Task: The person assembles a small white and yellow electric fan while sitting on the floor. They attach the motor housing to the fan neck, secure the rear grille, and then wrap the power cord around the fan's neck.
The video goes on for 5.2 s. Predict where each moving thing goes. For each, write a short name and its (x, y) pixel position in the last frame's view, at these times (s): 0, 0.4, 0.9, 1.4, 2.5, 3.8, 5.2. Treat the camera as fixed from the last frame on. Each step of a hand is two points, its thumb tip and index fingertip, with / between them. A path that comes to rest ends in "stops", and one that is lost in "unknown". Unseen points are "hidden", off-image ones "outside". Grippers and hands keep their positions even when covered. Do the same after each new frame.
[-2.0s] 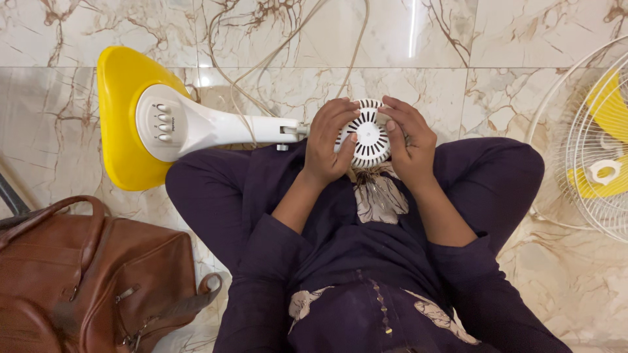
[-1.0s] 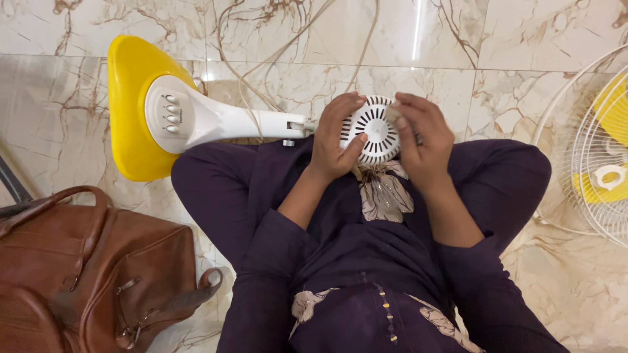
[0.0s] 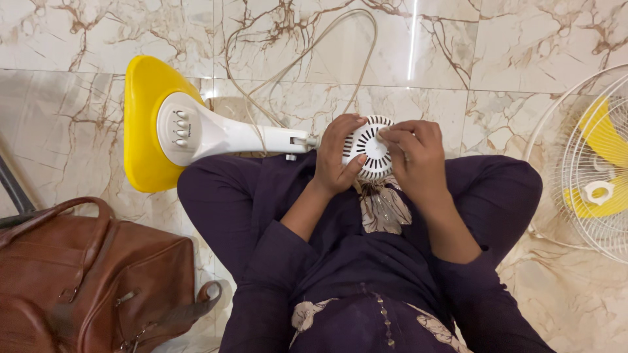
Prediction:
small grey cleaning cloth: (384, 136) (382, 142) (381, 149) (353, 140) (370, 134) (349, 128) hidden
left hand: (365, 154)/(360, 121) (364, 153)/(361, 123) (364, 154)/(361, 123) (360, 162)/(358, 121) (361, 161)/(360, 122) (338, 155)/(348, 114) (313, 141)/(341, 115)
right hand: (389, 142)/(384, 134) (369, 163)/(361, 150) (390, 157)/(381, 147) (365, 160)/(354, 142) (382, 146)/(371, 132) (353, 158)/(351, 130) (347, 177)/(340, 172)

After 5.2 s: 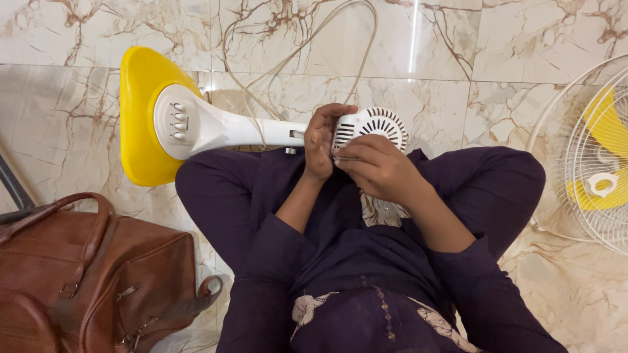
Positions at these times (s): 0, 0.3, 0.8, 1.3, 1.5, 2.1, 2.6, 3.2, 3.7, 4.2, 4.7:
small grey cleaning cloth: hidden hidden hidden hidden hidden (368, 145) (358, 124) (377, 138) (374, 121) (366, 125) hidden
left hand: (314, 133)/(341, 106) (314, 131)/(337, 101) (301, 132)/(329, 97) (304, 132)/(326, 97) (316, 128)/(332, 99) (320, 131)/(338, 102) (332, 132)/(341, 106) (324, 129)/(341, 106) (325, 127)/(346, 115) (324, 127)/(347, 116) (342, 138)/(354, 112)
right hand: (347, 169)/(341, 163) (336, 164)/(332, 157) (346, 161)/(344, 155) (346, 143)/(346, 133) (331, 143)/(335, 134) (357, 134)/(363, 137) (347, 124)/(354, 120) (366, 130)/(367, 132) (378, 118)/(372, 105) (372, 132)/(362, 114) (376, 147)/(369, 135)

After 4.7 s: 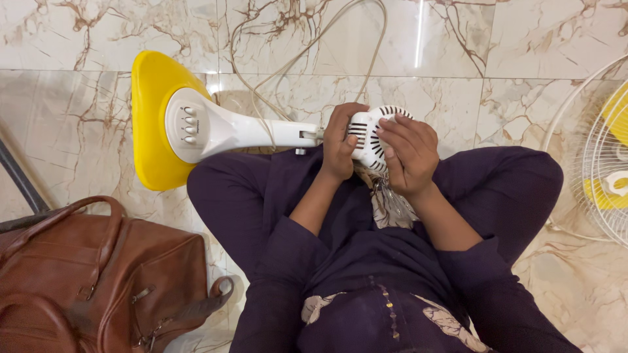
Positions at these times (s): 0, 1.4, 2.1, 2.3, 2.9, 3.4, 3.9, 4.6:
small grey cleaning cloth: hidden (399, 135) (390, 127) (384, 127) (394, 109) (387, 115) (379, 122) (368, 136)
left hand: (353, 135)/(364, 110) (360, 119)/(355, 86) (358, 102)/(354, 90) stops
right hand: (387, 144)/(380, 132) (387, 138)/(397, 118) (382, 127)/(389, 111) (381, 127)/(382, 114) (387, 110)/(394, 92) (368, 132)/(379, 102) (368, 132)/(376, 115) (368, 140)/(363, 133)

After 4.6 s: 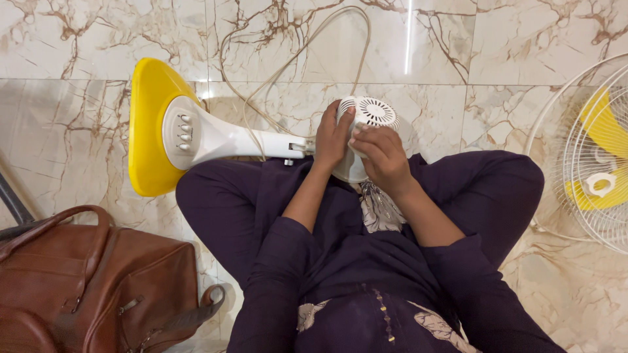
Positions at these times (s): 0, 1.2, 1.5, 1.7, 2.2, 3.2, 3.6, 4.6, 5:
white and yellow fan body: (259, 143) (259, 143) (258, 142) (258, 142) (257, 145) (260, 137) (261, 132) (324, 83) (364, 73)
off-white power cord: (244, 101) (244, 101) (244, 101) (244, 101) (244, 101) (244, 101) (244, 101) (244, 101) (294, 101)
small grey cleaning cloth: (358, 143) (357, 123) (357, 124) (356, 130) (386, 128) (382, 108) (371, 118) hidden hidden
left hand: (350, 109)/(343, 102) (343, 109)/(344, 102) (342, 109)/(342, 101) (341, 109)/(342, 103) (351, 114)/(344, 103) (348, 121)/(337, 108) (342, 120)/(331, 106) (336, 119)/(307, 96) (292, 98)/(282, 92)
right hand: (358, 146)/(353, 140) (357, 139)/(353, 126) (357, 141)/(352, 129) (358, 148)/(349, 138) (379, 128)/(378, 111) (374, 106)/(378, 93) (369, 123)/(368, 103) (390, 117)/(396, 85) (433, 102)/(436, 73)

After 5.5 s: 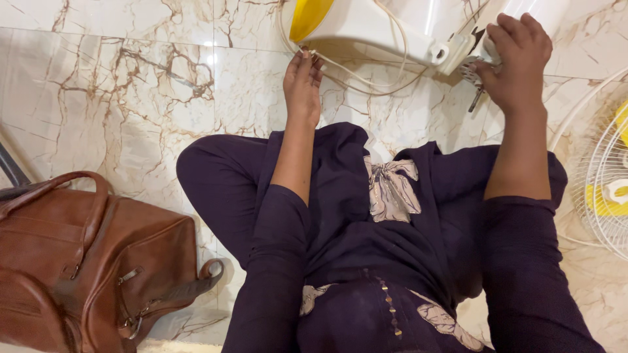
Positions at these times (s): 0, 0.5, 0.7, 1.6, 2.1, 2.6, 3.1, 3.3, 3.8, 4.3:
off-white power cord: (322, 59) (325, 65) (325, 70) (306, 61) (303, 58) (308, 59) (306, 52) (313, 57) (297, 55) (306, 58)
small grey cleaning cloth: hidden (442, 61) (374, 87) (326, 67) (322, 62) (328, 62) (325, 63) (323, 68) (315, 68) (325, 68)
left hand: (305, 55)/(308, 49) (312, 58)/(318, 60) (310, 65)/(314, 66) (308, 67)/(309, 60) (304, 62)/(311, 60) (308, 57)/(306, 62) (307, 58)/(302, 50) (304, 65)/(304, 58) (292, 58)/(290, 48) (298, 65)/(298, 53)
right hand: (481, 70)/(493, 39) (452, 53)/(439, 43) (365, 83)/(363, 72) (318, 65)/(322, 59) (314, 60)/(316, 55) (313, 53)/(318, 53) (314, 60)/(316, 56) (313, 67)/(314, 60) (305, 68)/(304, 64) (313, 67)/(314, 61)

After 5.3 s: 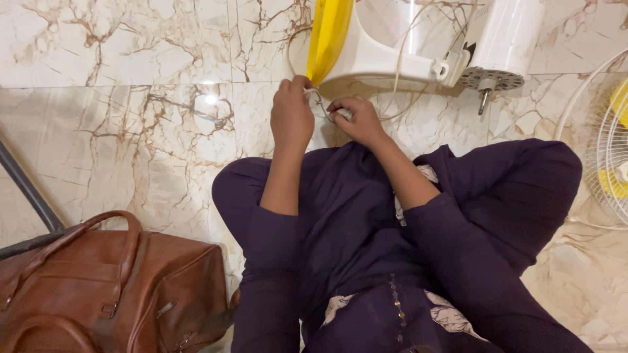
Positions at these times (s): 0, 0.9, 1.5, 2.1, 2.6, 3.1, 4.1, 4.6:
off-white power cord: (319, 98) (320, 91) (329, 93) (329, 90) (304, 99) (287, 101) (315, 97) (280, 87)
small grey cleaning cloth: (342, 115) (343, 105) (352, 107) (352, 108) (354, 107) (355, 106) (355, 104) (358, 97)
left hand: (305, 95)/(306, 83) (309, 81)/(306, 82) (318, 90)/(323, 95) (329, 96)/(341, 89) (325, 101)/(320, 73) (230, 81)/(236, 103) (292, 89)/(292, 84) (172, 94)/(170, 90)
right hand: (333, 116)/(332, 110) (329, 103)/(333, 95) (337, 103)/(338, 94) (338, 104)/(339, 94) (343, 104)/(343, 98) (346, 104)/(343, 97) (342, 100)/(342, 92) (344, 91)/(344, 85)

